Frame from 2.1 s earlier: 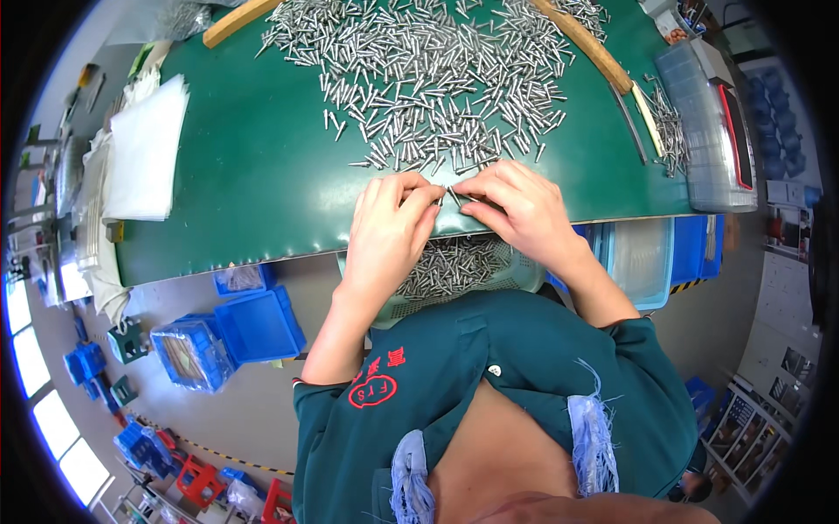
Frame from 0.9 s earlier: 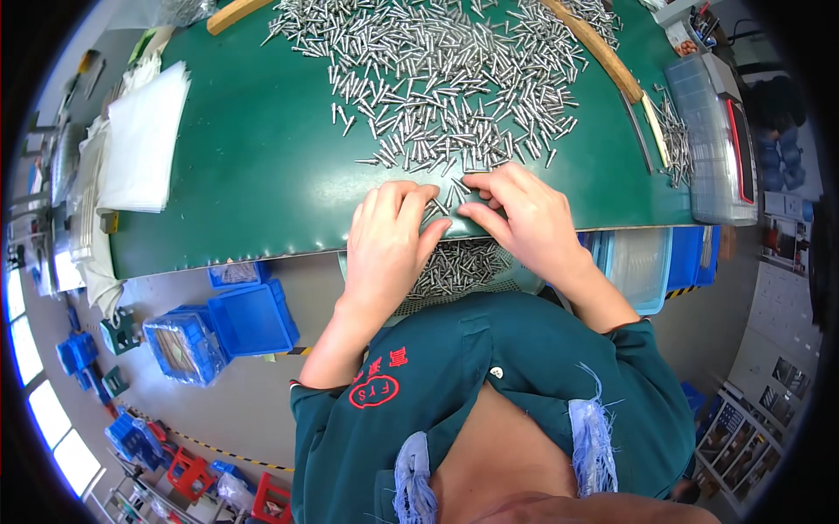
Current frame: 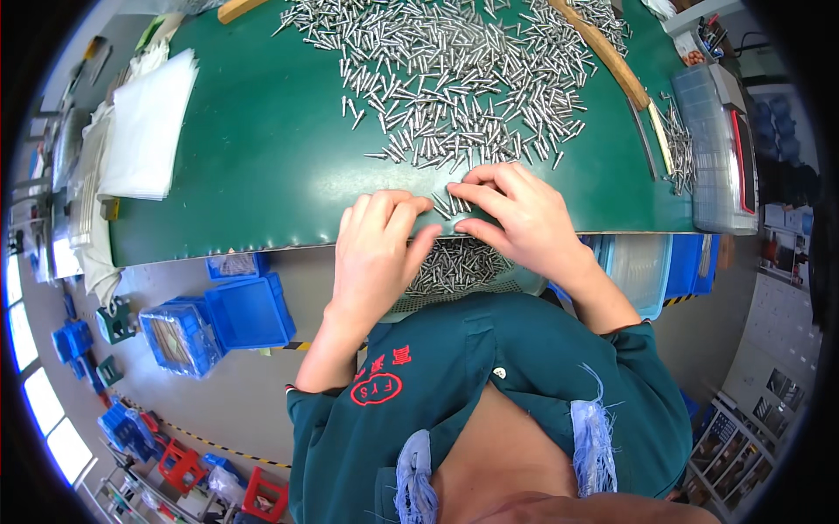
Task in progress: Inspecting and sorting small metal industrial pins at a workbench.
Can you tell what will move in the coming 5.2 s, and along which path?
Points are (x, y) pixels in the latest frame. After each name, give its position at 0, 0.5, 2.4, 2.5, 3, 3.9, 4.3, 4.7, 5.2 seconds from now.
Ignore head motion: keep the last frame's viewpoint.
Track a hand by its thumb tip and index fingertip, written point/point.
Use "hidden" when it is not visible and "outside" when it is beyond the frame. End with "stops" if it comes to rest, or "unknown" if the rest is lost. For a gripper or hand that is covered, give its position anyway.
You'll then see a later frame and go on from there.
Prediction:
small bunch of metal pins: (451, 204) (455, 206) (465, 240) (463, 233) (455, 217) (447, 213) (447, 213) (448, 217) (493, 201)
left hand: (424, 224)/(426, 206) (430, 216)/(433, 201) (458, 243)/(484, 242) (455, 240)/(481, 234) (446, 227)/(466, 208) (441, 220)/(457, 206) (437, 221)/(452, 200) (444, 224)/(450, 187) (423, 223)/(429, 180)
right hand: (468, 221)/(460, 193) (471, 231)/(465, 192) (476, 246)/(461, 221) (474, 243)/(463, 220) (467, 220)/(462, 204) (463, 220)/(452, 201) (462, 226)/(449, 202) (459, 223)/(452, 204) (502, 188)/(481, 191)

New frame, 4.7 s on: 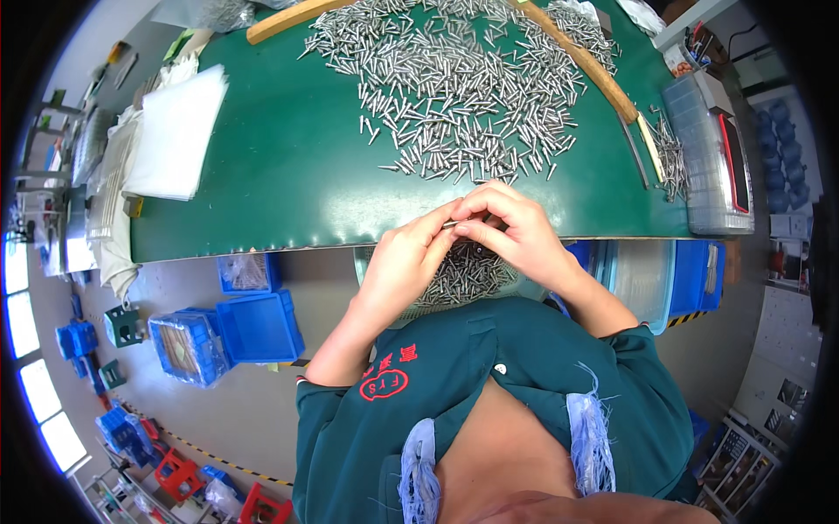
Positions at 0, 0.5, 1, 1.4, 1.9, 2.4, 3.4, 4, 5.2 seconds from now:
small bunch of metal pins: (454, 224) (494, 210) hidden hidden hidden hidden hidden hidden hidden
single metal pin: hidden hidden hidden (474, 182) (562, 69) hidden hidden hidden hidden
left hand: (450, 232)/(455, 199) (431, 229)/(437, 191) (428, 204)/(433, 183) (458, 185)/(453, 181) (426, 188)/(429, 173) (418, 184)/(422, 170) (444, 211)/(439, 191) (439, 217)/(441, 205) (448, 216)/(449, 202)
right hand: (463, 229)/(456, 212) (502, 198)/(483, 201) (488, 219)/(483, 202) (484, 198)/(484, 180) (563, 76)/(564, 70) (545, 70)/(542, 53) (484, 211)/(484, 201) (489, 206)/(474, 188) (485, 209)/(490, 196)

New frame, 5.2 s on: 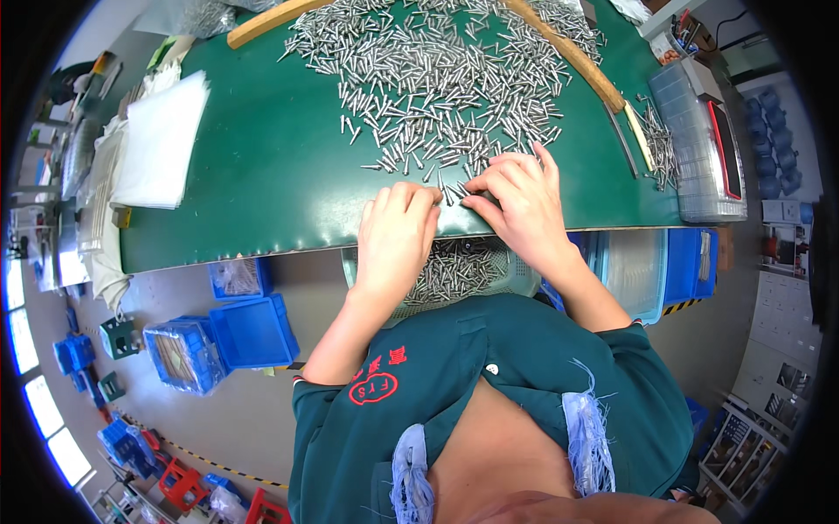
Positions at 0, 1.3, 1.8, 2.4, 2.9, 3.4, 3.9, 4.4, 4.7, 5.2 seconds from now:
small bunch of metal pins: (452, 195) (442, 215) (455, 246) (456, 244) (450, 250) (481, 236) hidden hidden hidden hidden
small bunch of metal pins: hidden hidden hidden hidden hidden hidden (414, 170) (434, 201) (437, 203) (445, 211)
left hand: (434, 212)/(434, 198) (447, 267)/(457, 263) (445, 244)/(467, 247) (449, 251)/(470, 248) (456, 256)/(470, 247) (418, 237)/(432, 217) (385, 185)/(387, 165) (415, 222)/(425, 200) (407, 221)/(415, 200) (433, 256)/(452, 248)
right hand: (471, 204)/(476, 190) (451, 224)/(445, 206) (465, 252)/(450, 234) (469, 252)/(445, 215) (463, 242)/(452, 234) (482, 218)/(462, 224) (442, 207)/(436, 183) (450, 217)/(443, 193) (440, 222)/(439, 189) (449, 223)/(441, 203)

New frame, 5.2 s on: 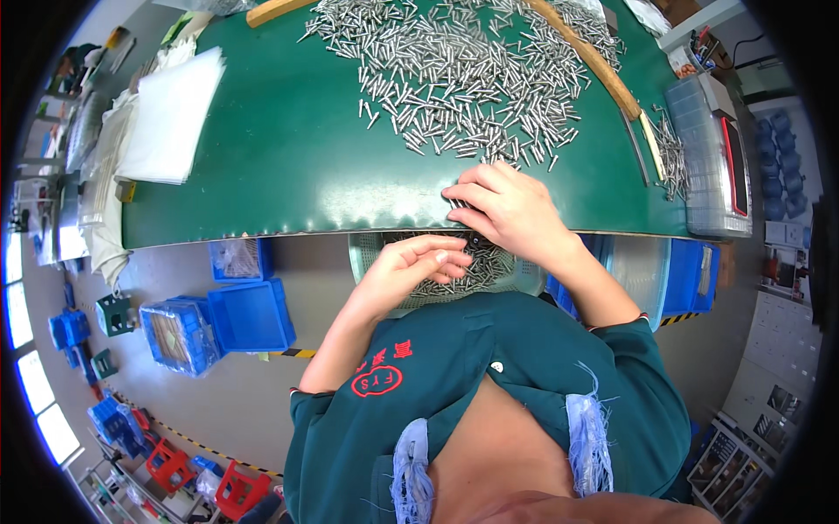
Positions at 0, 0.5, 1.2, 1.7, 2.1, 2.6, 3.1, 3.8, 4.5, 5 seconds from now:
small bunch of metal pins: (458, 203) (466, 229) (467, 226) (462, 226) (458, 223) (457, 227) (481, 231) hidden hidden hidden
small bunch of metal pins: hidden hidden hidden hidden hidden hidden hidden (429, 146) (435, 183) (442, 194)
left hand: (443, 248)/(461, 241) (464, 232)/(485, 240) (461, 233)/(481, 235) (457, 230)/(478, 232) (457, 230)/(470, 235) (457, 238)/(461, 238) (455, 249)/(457, 234) (410, 157)/(409, 135) (411, 198)/(420, 182) (419, 197)/(424, 179)
right hand: (460, 216)/(455, 195) (480, 241)/(464, 218) (478, 234)/(474, 216) (477, 233)/(477, 219) (473, 235)/(472, 223) (470, 235)/(458, 217) (485, 212)/(467, 220) (455, 191)/(447, 168) (454, 205)/(453, 194) (452, 217)/(457, 204)

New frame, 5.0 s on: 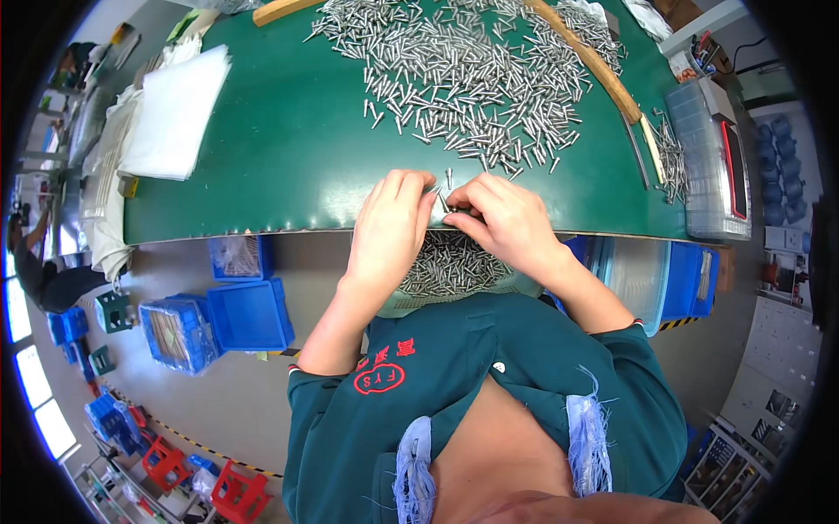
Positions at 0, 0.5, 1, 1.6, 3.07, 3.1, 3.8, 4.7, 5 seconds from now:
small bunch of metal pins: (444, 195) (445, 203) (450, 204) (468, 233) (469, 241) (468, 241) (467, 241) (461, 242) (512, 219)
left hand: (422, 198)/(427, 181) (419, 191)/(418, 181) (433, 243)/(449, 242) (463, 240)/(481, 242) unknown
right hand: (454, 219)/(459, 206) (450, 221)/(451, 199) (452, 214)/(450, 196) (482, 239)/(466, 216) (481, 249)/(468, 193) (481, 249)/(468, 193) (482, 246)/(468, 191) (477, 243)/(469, 232) (513, 203)/(495, 204)

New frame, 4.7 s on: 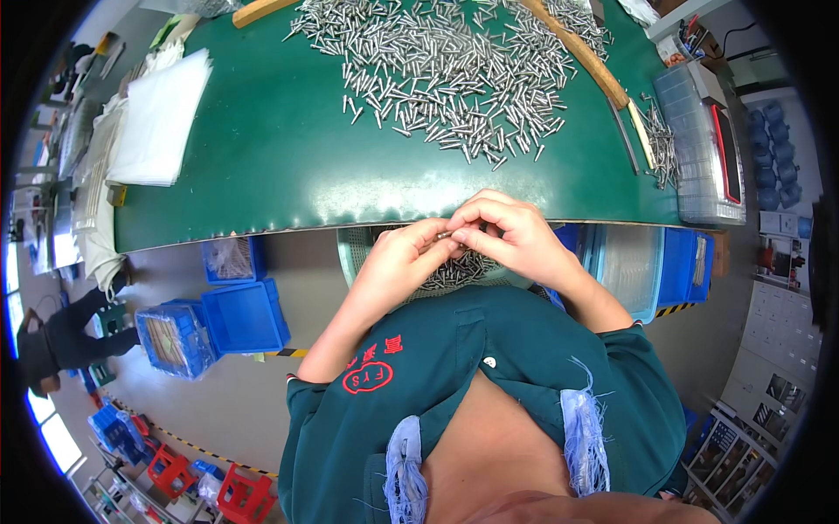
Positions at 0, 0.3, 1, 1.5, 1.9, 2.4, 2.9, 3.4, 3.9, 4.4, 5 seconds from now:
light green plastic basket: (439, 257) (439, 257) (439, 257) (425, 251) (415, 257) (434, 242) (449, 248) (428, 253) (435, 255) stops
large pile of metal pins: (448, 68) (448, 68) (448, 68) (448, 68) (448, 68) (448, 68) (448, 68) (448, 68) (448, 68) (453, 51) (437, 55)
small bunch of metal pins: (447, 234) (498, 209) hidden hidden hidden hidden hidden hidden hidden hidden hidden
left hand: (450, 243)/(457, 231) (437, 248)/(449, 224) (334, 254)/(313, 233) (352, 284)/(313, 254) (348, 307)/(312, 279) (349, 265)/(329, 243) (358, 268)/(343, 247) (348, 295)/(331, 276) (315, 263)/(307, 236) (437, 98)/(435, 43) (416, 140)/(408, 79)
right hand: (462, 236)/(454, 224) (498, 193)/(480, 195) (513, 271)/(511, 268) (521, 205)/(520, 198) (502, 195)/(501, 185) (526, 216)/(530, 229) (540, 239)/(545, 250) (517, 230)/(525, 236) (541, 264)/(536, 254) (515, 164)/(517, 79) (443, 167)/(421, 86)

